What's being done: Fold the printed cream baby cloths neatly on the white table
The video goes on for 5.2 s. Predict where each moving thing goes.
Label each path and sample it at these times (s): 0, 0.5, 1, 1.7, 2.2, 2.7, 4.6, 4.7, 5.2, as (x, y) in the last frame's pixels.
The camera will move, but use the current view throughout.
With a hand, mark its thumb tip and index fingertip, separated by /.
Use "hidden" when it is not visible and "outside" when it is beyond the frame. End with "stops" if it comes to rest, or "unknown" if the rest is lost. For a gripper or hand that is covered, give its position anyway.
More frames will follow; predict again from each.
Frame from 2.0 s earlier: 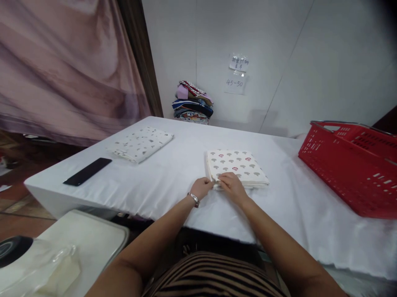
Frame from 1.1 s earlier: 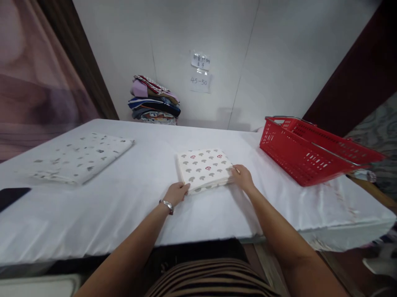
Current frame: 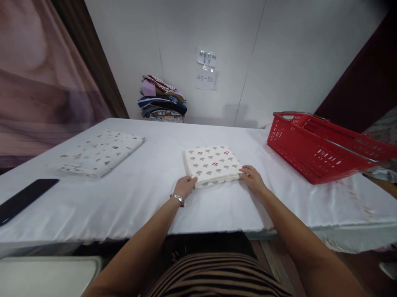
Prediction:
cream mushroom-print cloth: (212, 165) (212, 165) (213, 165) (210, 165) (210, 168) (213, 167) (208, 170) (208, 169) (206, 174)
left hand: (197, 178)/(193, 187) (195, 180)/(190, 186) (207, 170)/(201, 161) (206, 171)/(201, 162) (200, 154)/(193, 149) (193, 156)/(184, 151) (189, 168)/(183, 166) (189, 171)/(184, 167) (181, 175)/(173, 170)
right hand: (240, 174)/(239, 171) (241, 173)/(239, 172) (222, 166)/(222, 160) unknown

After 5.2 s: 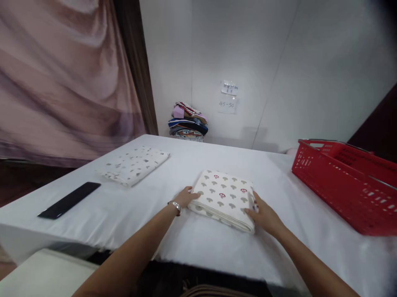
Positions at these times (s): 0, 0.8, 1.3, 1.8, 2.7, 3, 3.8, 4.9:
cream mushroom-print cloth: (225, 197) (224, 200) (224, 200) (225, 201) (218, 191) (218, 191) (222, 190) (223, 190)
left hand: (199, 195)/(192, 188) (198, 199)/(192, 189) (199, 199)/(193, 189) (197, 197)/(193, 187) (214, 181)/(214, 172) (218, 190)/(217, 182) (198, 180)/(196, 183) (197, 173)/(194, 178)
right hand: (246, 207)/(251, 192) (210, 187)/(211, 177) (198, 187)/(199, 178) (227, 179)/(230, 179) (218, 193)/(217, 181) (218, 193)/(217, 183) (236, 183)/(236, 180) (239, 183)/(239, 180)

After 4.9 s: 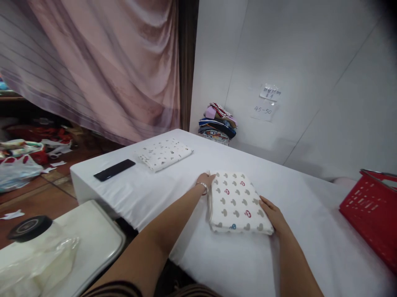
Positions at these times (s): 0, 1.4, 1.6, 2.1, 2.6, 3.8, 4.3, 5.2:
left hand: (214, 176)/(210, 179) (215, 211)/(208, 202) (216, 201)/(208, 197) (215, 194)/(208, 189) (214, 187)/(207, 183) unknown
right hand: (259, 201)/(259, 197) (258, 202)/(259, 197) (258, 202)/(258, 197) (258, 202)/(258, 197) (258, 202)/(258, 198) (257, 201)/(256, 196) (257, 203)/(256, 195) (216, 197)/(219, 188)

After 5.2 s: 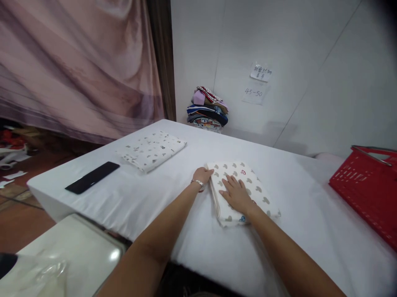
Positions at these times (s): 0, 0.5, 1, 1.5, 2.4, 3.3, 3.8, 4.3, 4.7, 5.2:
cream mushroom-print cloth: (240, 192) (241, 191) (242, 190) (242, 191) (241, 191) (240, 194) (238, 193) (241, 194) (248, 204) (254, 200)
right hand: (221, 191)/(221, 181) (218, 227)/(214, 205) (223, 217)/(216, 209) (223, 221)/(216, 218) (221, 224)/(213, 215) (246, 213)/(245, 201) (262, 192)/(264, 185) (260, 192)/(260, 193) (269, 206)/(267, 209) (273, 200)/(273, 199)

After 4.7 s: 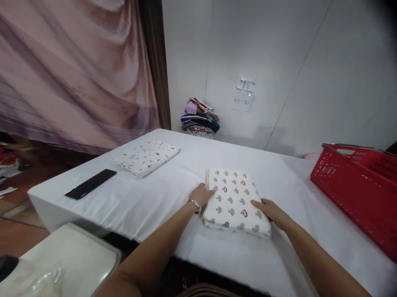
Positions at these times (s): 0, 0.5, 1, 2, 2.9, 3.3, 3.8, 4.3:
cream mushroom-print cloth: (235, 200) (241, 197) (240, 196) (241, 198) (242, 197) (241, 195) (239, 197) (234, 195)
left hand: (214, 191)/(205, 186) (221, 193)/(211, 185) (221, 204)/(216, 205) (214, 196)/(214, 198) (219, 177)/(209, 175) (215, 178)/(208, 172) unknown
right hand: (252, 200)/(252, 203) (257, 195)/(258, 195) (240, 209)/(237, 197) (223, 225)/(218, 213) (225, 227)/(218, 213) (222, 228)/(215, 212) (270, 204)/(271, 198) (264, 215)/(264, 205)

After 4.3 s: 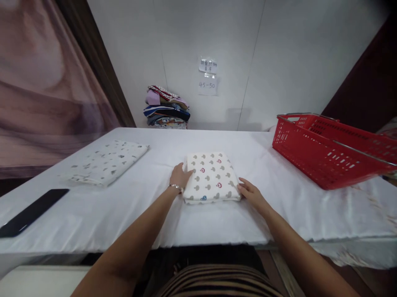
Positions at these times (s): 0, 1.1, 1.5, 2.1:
left hand: (192, 171)/(184, 163) (205, 193)/(204, 183) (192, 184)/(192, 176) (191, 177)/(185, 174)
right hand: (238, 186)/(238, 178) (242, 197)/(238, 183) (237, 196)/(232, 178) (231, 173)/(233, 168)

